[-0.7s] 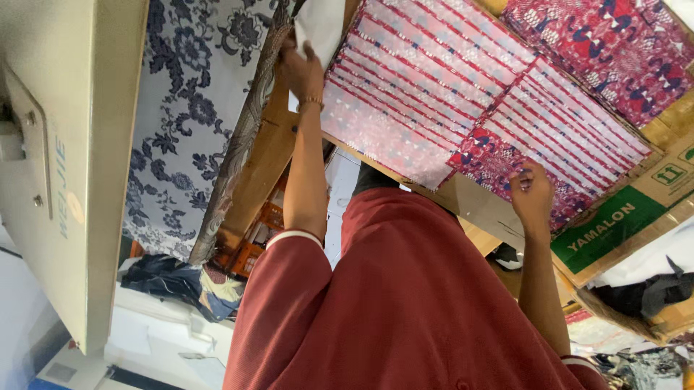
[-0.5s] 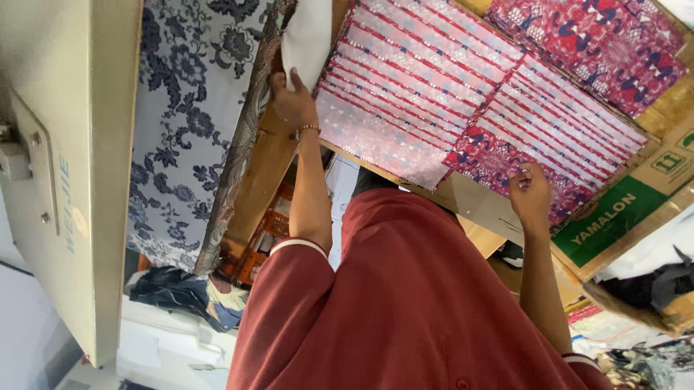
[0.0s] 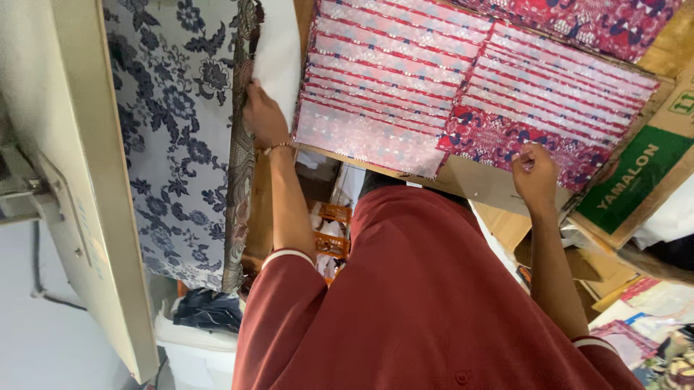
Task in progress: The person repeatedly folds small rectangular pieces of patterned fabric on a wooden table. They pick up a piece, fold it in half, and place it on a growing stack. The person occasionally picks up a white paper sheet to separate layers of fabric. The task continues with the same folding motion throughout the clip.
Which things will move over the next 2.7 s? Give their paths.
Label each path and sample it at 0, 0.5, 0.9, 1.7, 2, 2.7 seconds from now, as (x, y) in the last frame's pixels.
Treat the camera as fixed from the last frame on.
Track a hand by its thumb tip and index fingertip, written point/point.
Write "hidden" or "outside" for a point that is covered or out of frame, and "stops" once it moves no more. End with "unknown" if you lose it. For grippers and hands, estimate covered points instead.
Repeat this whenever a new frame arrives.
white paper interlining strip: (278, 65) (281, 86) (457, 139) (576, 170) (557, 162) (569, 152)
left hand: (257, 83)/(260, 90) (241, 96)/(250, 107) (450, 168)/(443, 155) (556, 155)/(559, 146) (515, 152)/(518, 145) (502, 128)/(493, 113)
right hand: (515, 155)/(522, 151) (553, 160)/(561, 153) (526, 195)/(520, 168) (622, 208)/(628, 201) (627, 184)/(631, 178) (632, 175)/(665, 168)

